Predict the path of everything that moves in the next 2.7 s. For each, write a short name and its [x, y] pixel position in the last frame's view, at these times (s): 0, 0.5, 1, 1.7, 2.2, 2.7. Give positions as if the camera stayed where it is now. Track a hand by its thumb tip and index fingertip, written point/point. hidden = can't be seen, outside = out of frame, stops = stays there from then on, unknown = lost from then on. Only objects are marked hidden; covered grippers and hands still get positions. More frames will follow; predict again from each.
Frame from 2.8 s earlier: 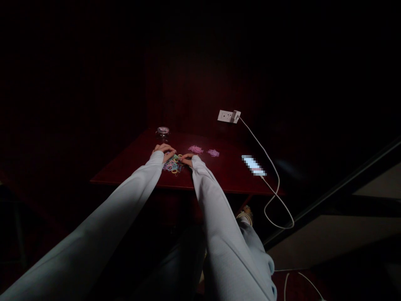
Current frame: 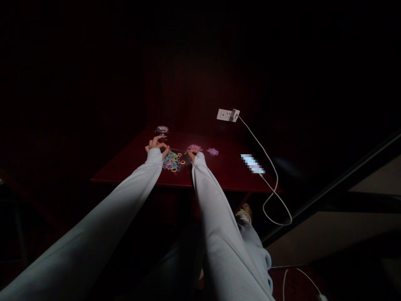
small dark hair tie: [179, 150] [180, 151] [196, 152] hidden hidden hidden
left hand: [168, 147]/[167, 151] [171, 149]/[170, 153] [167, 144]/[169, 148] [160, 144]/[162, 146] [156, 136]/[163, 146] [156, 135]/[163, 147]

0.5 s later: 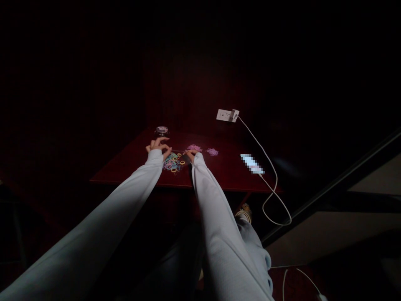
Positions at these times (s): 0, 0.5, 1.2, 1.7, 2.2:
small dark hair tie: [179, 151] [196, 152] hidden hidden hidden
left hand: [170, 149]/[170, 153] [166, 144]/[168, 149] [159, 145]/[161, 147] [155, 136]/[162, 146] [155, 135]/[163, 147]

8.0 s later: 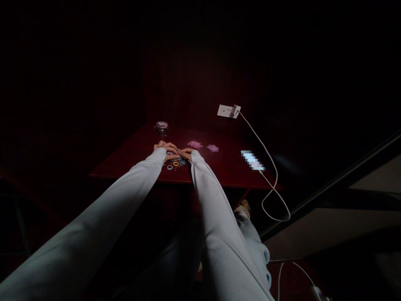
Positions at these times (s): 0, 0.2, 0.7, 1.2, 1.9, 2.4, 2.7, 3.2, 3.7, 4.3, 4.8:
left hand: [182, 155]/[177, 156] [183, 155]/[177, 156] [181, 154]/[176, 156] [178, 151]/[175, 152] [179, 149]/[175, 151] stops

